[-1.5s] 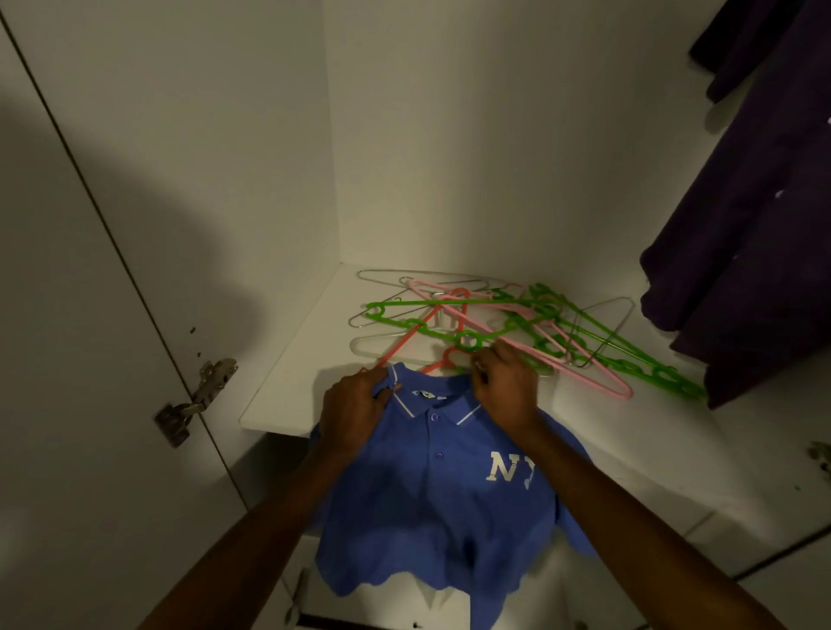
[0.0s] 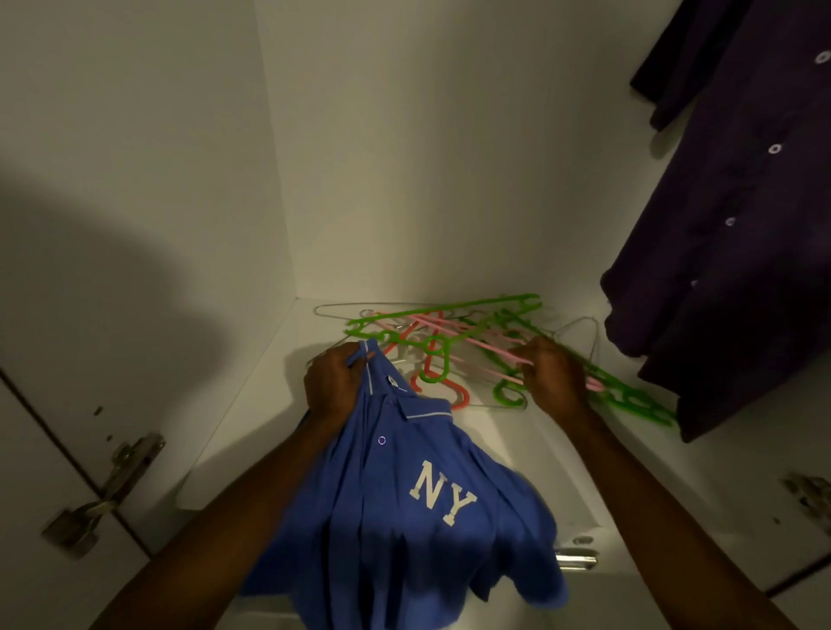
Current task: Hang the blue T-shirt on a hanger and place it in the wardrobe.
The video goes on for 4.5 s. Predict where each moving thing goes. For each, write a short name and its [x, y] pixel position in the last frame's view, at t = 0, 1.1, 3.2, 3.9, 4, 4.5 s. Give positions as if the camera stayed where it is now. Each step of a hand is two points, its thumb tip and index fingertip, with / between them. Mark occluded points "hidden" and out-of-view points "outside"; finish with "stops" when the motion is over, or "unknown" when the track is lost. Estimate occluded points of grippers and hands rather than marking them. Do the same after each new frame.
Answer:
blue NY polo T-shirt: [396, 507] [395, 517] [436, 492] [443, 485] [445, 485] [433, 463]
pink plastic hanger: [504, 351] [427, 407] [438, 386] [488, 246] [501, 236] [474, 237]
left hand: [367, 351]/[364, 358] [355, 366]/[346, 370] [362, 388]/[331, 384] [409, 382]/[407, 353] [423, 382]/[409, 369] [428, 317]/[425, 311]
right hand: [528, 365]/[521, 359] [440, 443]/[464, 429] [445, 381]/[450, 370] [513, 270]/[513, 261] [521, 257]/[520, 248] [483, 268]/[481, 257]

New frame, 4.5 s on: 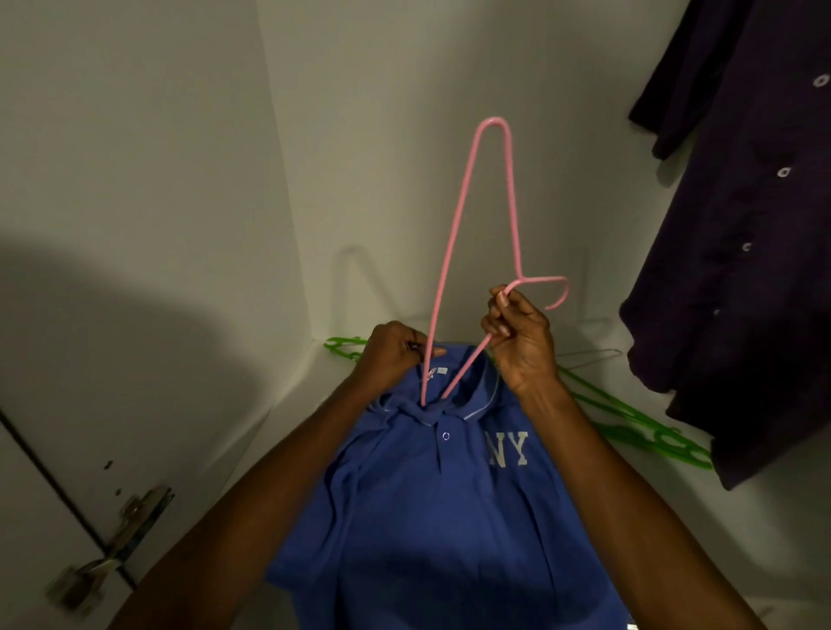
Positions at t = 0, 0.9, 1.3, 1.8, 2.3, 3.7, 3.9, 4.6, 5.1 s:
blue NY polo T-shirt: [448, 513] [463, 531] [461, 536] [449, 520] [437, 498] [432, 484] [429, 486] [438, 494] [437, 500]
pink plastic hanger: [478, 275] [438, 343] [416, 363] [402, 351] [437, 355] [457, 343] [458, 343] [460, 352] [464, 350]
left hand: [438, 356]/[435, 350] [418, 397]/[407, 399] [419, 412]/[406, 423] [360, 372]/[377, 377] [350, 354]/[369, 355] [353, 335]/[352, 335] [359, 339]/[347, 337] [358, 354]/[346, 366] [376, 349]/[355, 374]
right hand: [489, 305]/[487, 294] [460, 322]/[452, 321] [431, 327]/[420, 328] [412, 310]/[403, 315] [444, 326]/[443, 328] [463, 333]/[458, 325] [463, 336]/[456, 329] [468, 341]/[461, 330] [472, 337]/[466, 325]

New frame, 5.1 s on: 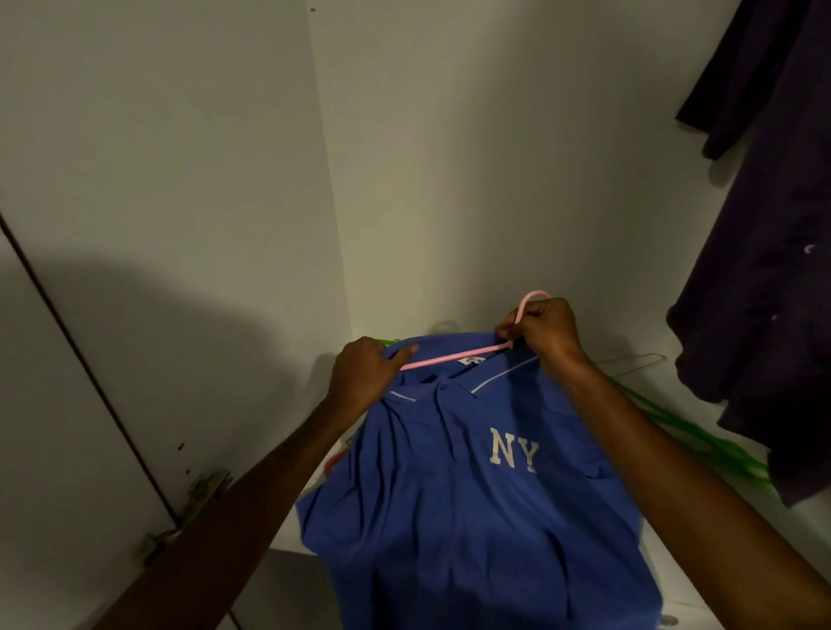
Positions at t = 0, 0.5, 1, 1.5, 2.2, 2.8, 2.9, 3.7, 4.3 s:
blue NY polo T-shirt: [474, 500] [477, 497] [464, 509] [472, 522] [471, 522] [460, 484] [458, 479] [422, 528] [491, 576]
pink plastic hanger: [501, 353] [506, 351] [460, 368] [447, 387] [448, 385] [461, 329] [459, 315] [421, 277] [468, 257]
left hand: [415, 350]/[395, 375] [409, 372]/[403, 370] [412, 336]/[395, 349] [417, 380]/[402, 392] [403, 404]/[389, 410] [439, 335]/[432, 330] [442, 326]/[428, 322] [388, 271]/[366, 272] [361, 317]/[306, 339]
right hand: [509, 341]/[504, 329] [509, 336]/[509, 325] [445, 341]/[449, 344] [463, 381]/[451, 376] [522, 391]/[523, 393] [540, 340]/[542, 335] [543, 331]/[545, 326] [639, 359]/[635, 332] [733, 290]/[707, 301]

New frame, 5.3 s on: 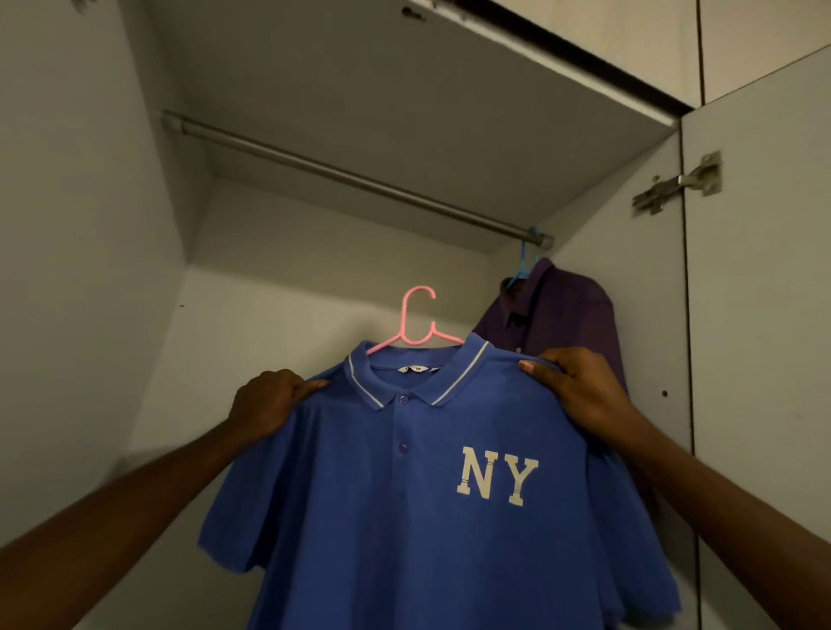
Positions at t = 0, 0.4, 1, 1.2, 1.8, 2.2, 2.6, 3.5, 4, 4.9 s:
blue NY polo T-shirt: [422, 520] [449, 420] [492, 381] [508, 381] [519, 392] [531, 398] [516, 409] [490, 445] [487, 446] [509, 479]
pink plastic hanger: [417, 342] [440, 299] [474, 273] [488, 264] [501, 270] [507, 274] [499, 275] [499, 275] [499, 275] hidden
left hand: [324, 381]/[291, 413] [369, 346]/[350, 365] [433, 320]/[422, 335] [449, 308]/[441, 320] [471, 313]/[463, 320] [475, 320]/[471, 327] [476, 340]/[456, 333] [448, 442]/[445, 443] [442, 496]/[427, 504] outside
right hand: [523, 360]/[549, 392] [530, 302]/[548, 327] [541, 263]/[562, 274] [556, 257]/[576, 267] [561, 272]/[581, 283] [575, 272]/[592, 288] [566, 272]/[588, 267] [561, 435]/[569, 428] [541, 516]/[562, 498] outside

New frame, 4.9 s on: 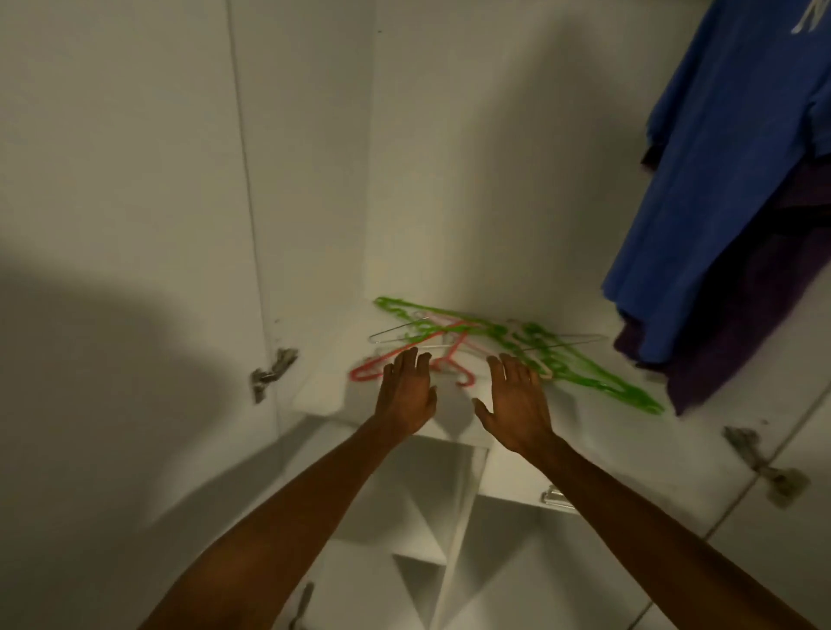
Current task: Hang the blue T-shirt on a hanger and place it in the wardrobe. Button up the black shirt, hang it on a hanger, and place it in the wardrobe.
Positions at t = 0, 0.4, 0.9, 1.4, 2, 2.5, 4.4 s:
left hand: [430, 393]/[422, 359] [278, 534]/[273, 479] outside outside outside outside outside
right hand: [472, 405]/[491, 369] [315, 514]/[339, 455] outside outside outside outside outside

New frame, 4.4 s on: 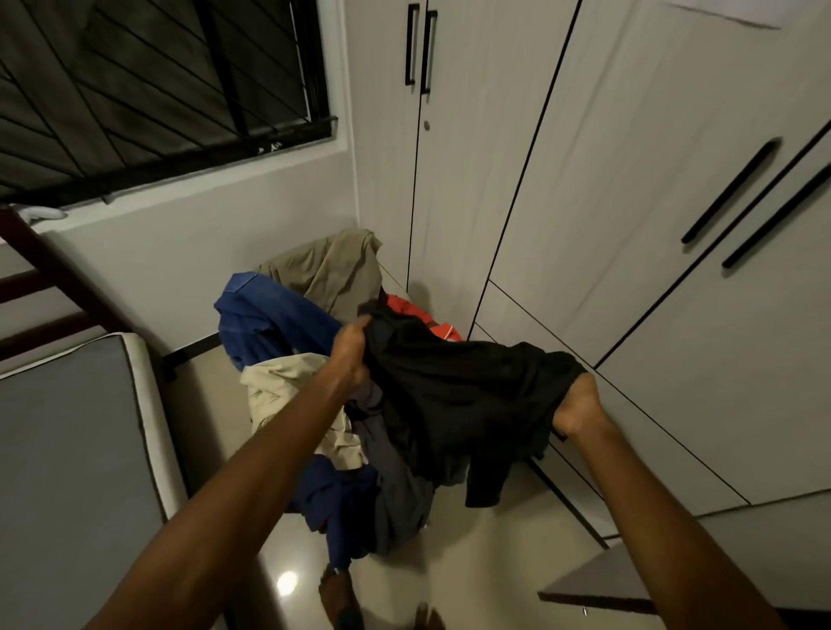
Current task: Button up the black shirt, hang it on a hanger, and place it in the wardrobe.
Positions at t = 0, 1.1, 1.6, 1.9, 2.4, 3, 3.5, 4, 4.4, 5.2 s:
black button-up shirt: [461, 396] [422, 356] [352, 360] [289, 403] [297, 432] [351, 487] [367, 602] outside outside outside
left hand: [368, 309]/[381, 318] [428, 348]/[414, 304] [302, 284]/[321, 276] [265, 289]/[274, 289] [267, 289]/[279, 288] [310, 509]/[270, 434] [355, 517]/[355, 478] [358, 606]/[418, 608] outside outside
right hand: [564, 373]/[542, 367] [433, 248]/[432, 242] [424, 381]/[417, 322] unknown

